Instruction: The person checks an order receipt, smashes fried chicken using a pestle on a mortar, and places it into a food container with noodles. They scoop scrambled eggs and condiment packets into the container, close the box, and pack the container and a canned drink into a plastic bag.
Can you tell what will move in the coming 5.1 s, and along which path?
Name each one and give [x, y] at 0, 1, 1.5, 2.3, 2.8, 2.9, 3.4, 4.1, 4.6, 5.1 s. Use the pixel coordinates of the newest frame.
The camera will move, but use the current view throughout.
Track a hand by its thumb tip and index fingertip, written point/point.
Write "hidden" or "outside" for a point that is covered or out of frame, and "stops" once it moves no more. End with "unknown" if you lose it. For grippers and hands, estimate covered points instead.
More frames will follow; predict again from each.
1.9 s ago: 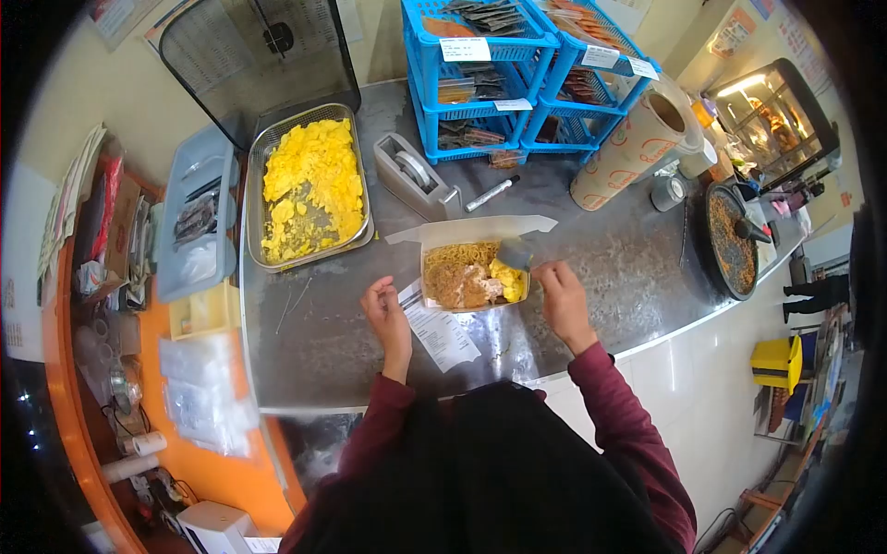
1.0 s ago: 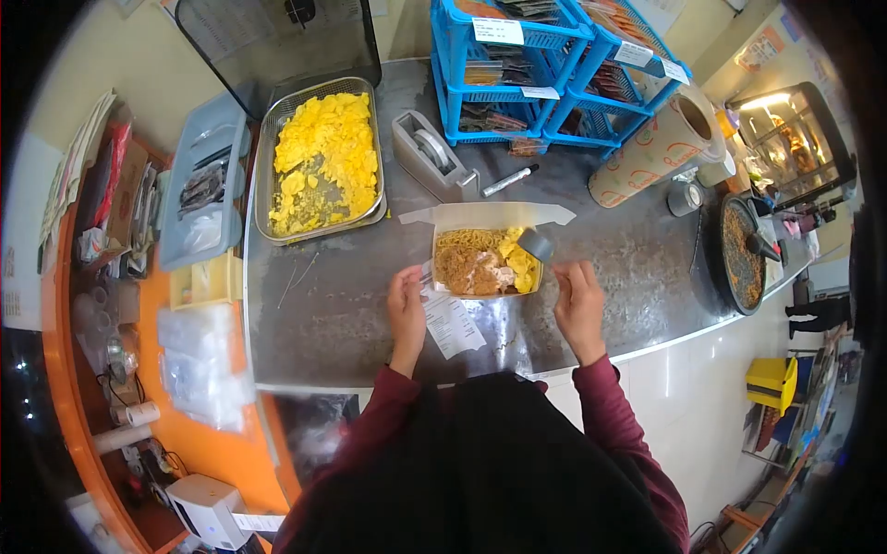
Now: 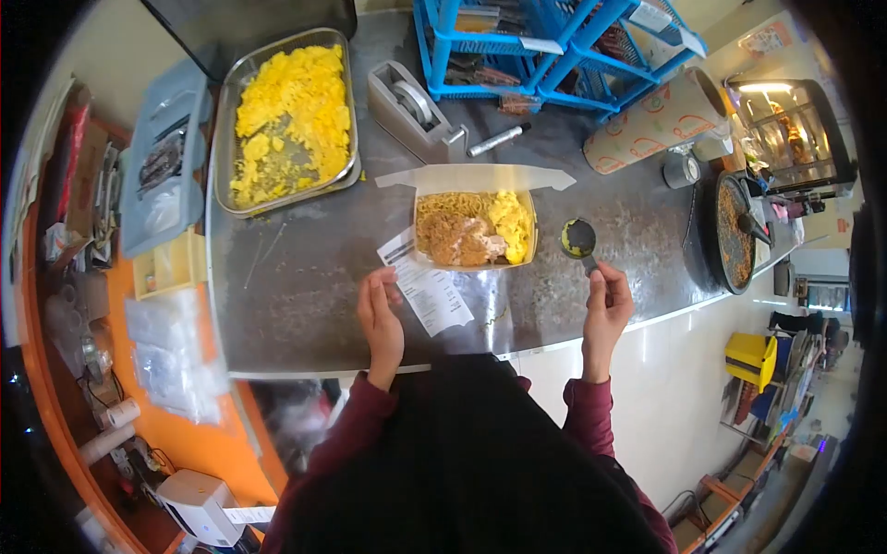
dark measuring scoop: [581, 241] [529, 227] [543, 206] [522, 224] [527, 235] [528, 237] [522, 234] [422, 257] [340, 207] [324, 191]
wire mesh tray of scrambled eggs: [288, 122] [288, 122] [288, 122] [288, 122] [288, 122] [288, 122] [288, 122] [278, 121] [271, 111] [267, 108]
left hand: [373, 281]/[392, 273] [542, 435]/[552, 415] [552, 426]/[560, 402] [577, 346]/[581, 327] [542, 278]/[545, 253] [538, 274]/[544, 246] [534, 274]/[543, 244] [283, 204]/[278, 193] [268, 185]/[270, 176] [263, 175]/[263, 164]
right hand: [597, 274]/[595, 267] [565, 243]/[554, 235] [576, 219]/[571, 205] [547, 220]/[547, 212] [555, 233]/[552, 226] [551, 233]/[548, 225] [540, 224]/[535, 220] [474, 270]/[453, 263] [334, 230]/[342, 212] [329, 205]/[340, 186]

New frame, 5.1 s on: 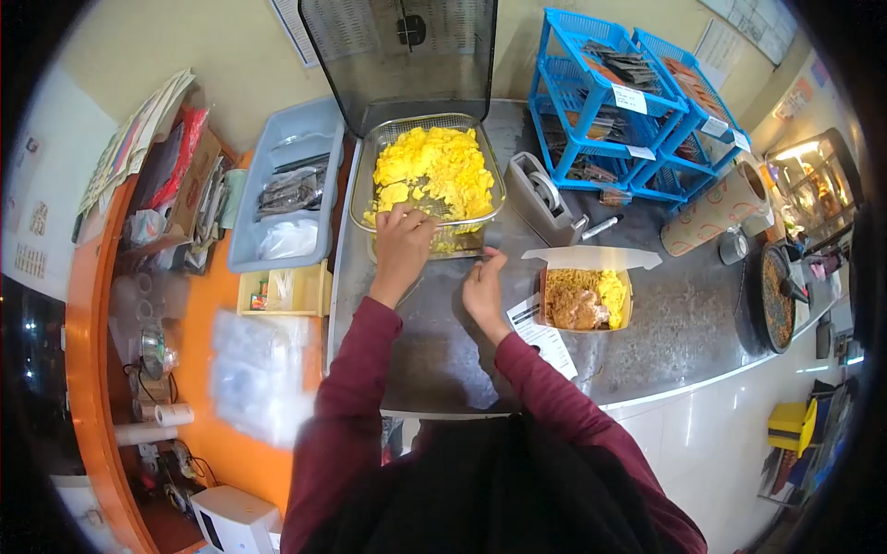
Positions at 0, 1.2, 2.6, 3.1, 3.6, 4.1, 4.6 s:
dark measuring scoop: [468, 253] [442, 234] stops
left hand: [437, 229]/[438, 220] [439, 307]/[436, 303] [534, 379]/[519, 332] unknown
right hand: [479, 266]/[487, 252] [456, 281]/[461, 254] [630, 284]/[623, 278] [631, 286]/[627, 277] [630, 286]/[626, 282] [635, 287]/[632, 280] [684, 157]/[680, 142]

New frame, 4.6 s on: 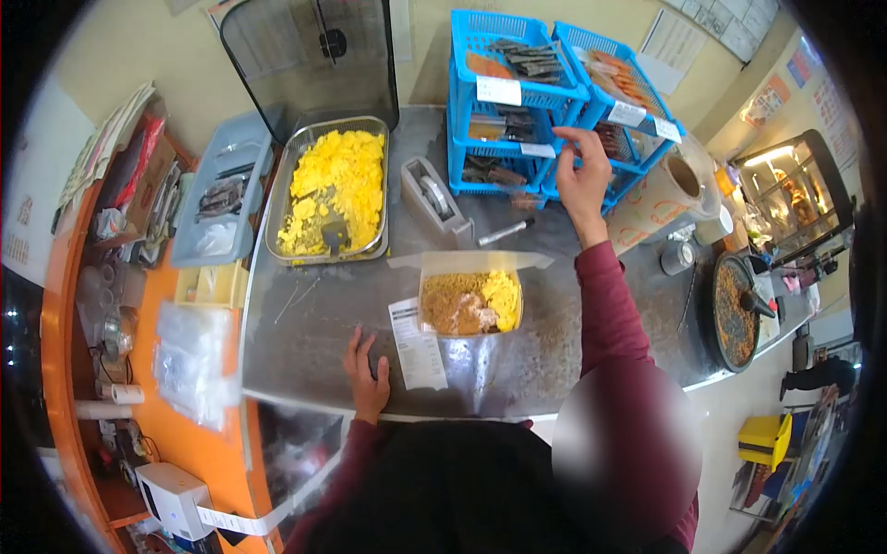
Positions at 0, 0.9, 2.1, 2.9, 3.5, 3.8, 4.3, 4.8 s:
clear packet of dark condiment: hidden hidden [474, 159] [371, 307] [440, 301] [448, 306] [442, 305] [432, 311]
clear packet of reddish seasoning: hidden hidden hidden [516, 199] [482, 311] [454, 321] [446, 319] [435, 322]
left hand: [384, 360]/[373, 339] [386, 360]/[372, 341] [368, 324]/[379, 293] [359, 323]/[367, 301] [427, 309]/[427, 295] [435, 316]/[442, 303] [373, 329]/[381, 316] [364, 344]/[370, 333]
right hand: [570, 148]/[560, 130] [503, 42]/[508, 40] [512, 118]/[498, 118] [522, 186]/[530, 185] [507, 281]/[503, 282] [473, 286]/[472, 286] [470, 282]/[471, 282] [453, 299]/[457, 293]

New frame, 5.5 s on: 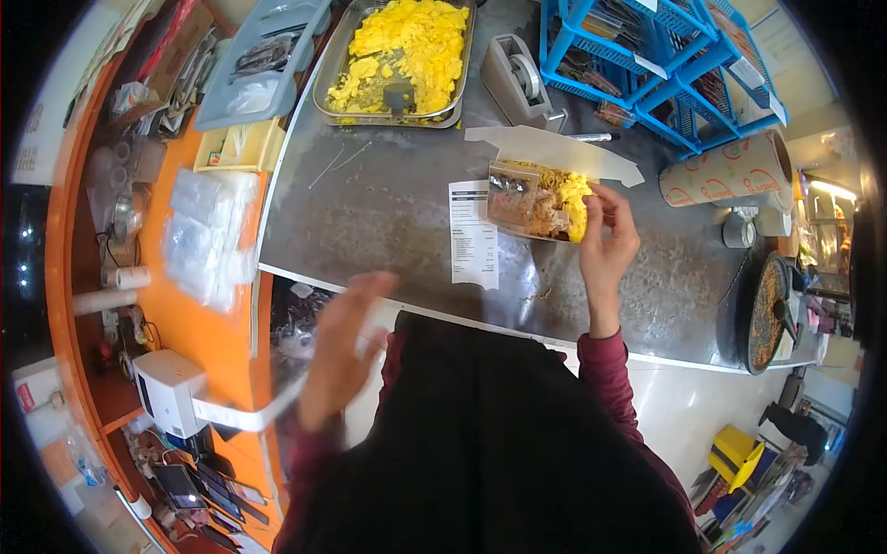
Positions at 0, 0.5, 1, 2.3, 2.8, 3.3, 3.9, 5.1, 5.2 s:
left hand: [392, 328]/[393, 287] [449, 247]/[459, 235] [499, 230]/[524, 203] [498, 189]/[494, 158] [523, 195]/[493, 157] [528, 189]/[501, 166] [527, 181]/[500, 178] [531, 242]/[550, 183] [531, 242]/[550, 184]
right hand: [593, 200]/[594, 188] [650, 162]/[642, 149] [638, 117]/[600, 139] [537, 219]/[538, 192] [570, 205]/[598, 192] [581, 201]/[605, 196] [589, 196]/[593, 205] [554, 231]/[561, 186] [555, 242]/[558, 193]

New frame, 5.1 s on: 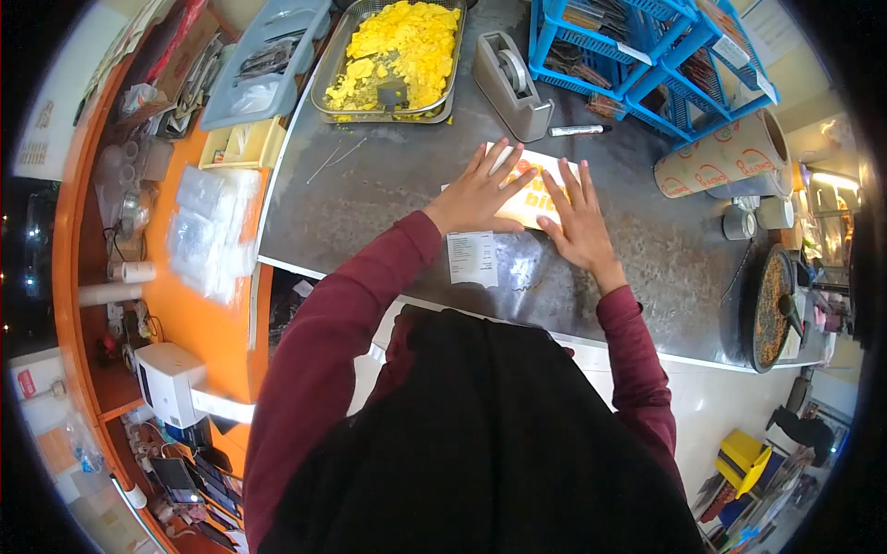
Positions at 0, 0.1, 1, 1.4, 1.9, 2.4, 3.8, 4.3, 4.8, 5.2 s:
cardboard takeaway food box: [532, 188] [532, 189] [534, 183] [534, 187] [529, 187] [526, 183] [511, 181] stops
strip of clear tape: hidden hidden hidden hidden hidden hidden [546, 113] [538, 169] [507, 212] [504, 216]
left hand: [520, 230]/[537, 171] [520, 230]/[536, 171] [520, 217]/[536, 173] [516, 224]/[544, 188] [513, 221]/[541, 190] [468, 262]/[461, 223] [458, 257]/[461, 229] [497, 219]/[511, 185] [498, 210]/[500, 174] [492, 211]/[498, 174]
right hand: [542, 218]/[547, 173] [543, 229]/[545, 180] [562, 223]/[547, 183] [552, 227]/[543, 195] [544, 233]/[546, 191] [531, 222]/[538, 170] [548, 123]/[554, 127] [548, 163]/[544, 162] [514, 198]/[523, 196] [506, 212]/[510, 201]

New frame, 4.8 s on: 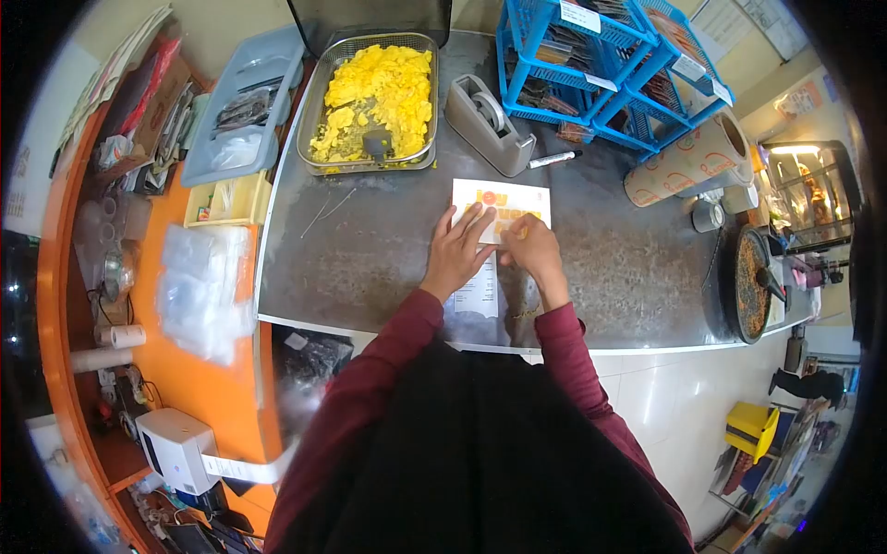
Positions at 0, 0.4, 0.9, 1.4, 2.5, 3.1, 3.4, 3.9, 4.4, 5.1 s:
clear plastic bag: hidden hidden hidden [194, 308] [208, 265] [330, 293] [324, 321] [342, 316] [341, 281] [371, 291]
left hand: [494, 246]/[493, 213] [488, 248]/[492, 213] [353, 348]/[347, 347] [202, 308]/[200, 303] [215, 343]/[212, 330] [256, 334]/[273, 325] [303, 332]/[319, 321] [274, 336]/[257, 330] [275, 317]/[278, 306] [338, 285]/[340, 251]
right hand: [507, 233]/[515, 230] [501, 247]/[503, 236] [459, 238]/[459, 213] [219, 301]/[203, 300] [188, 202]/[188, 198] [390, 249]/[407, 237] [315, 352]/[323, 333] [427, 301]/[417, 294] [351, 290]/[351, 271] [423, 321]/[402, 276]

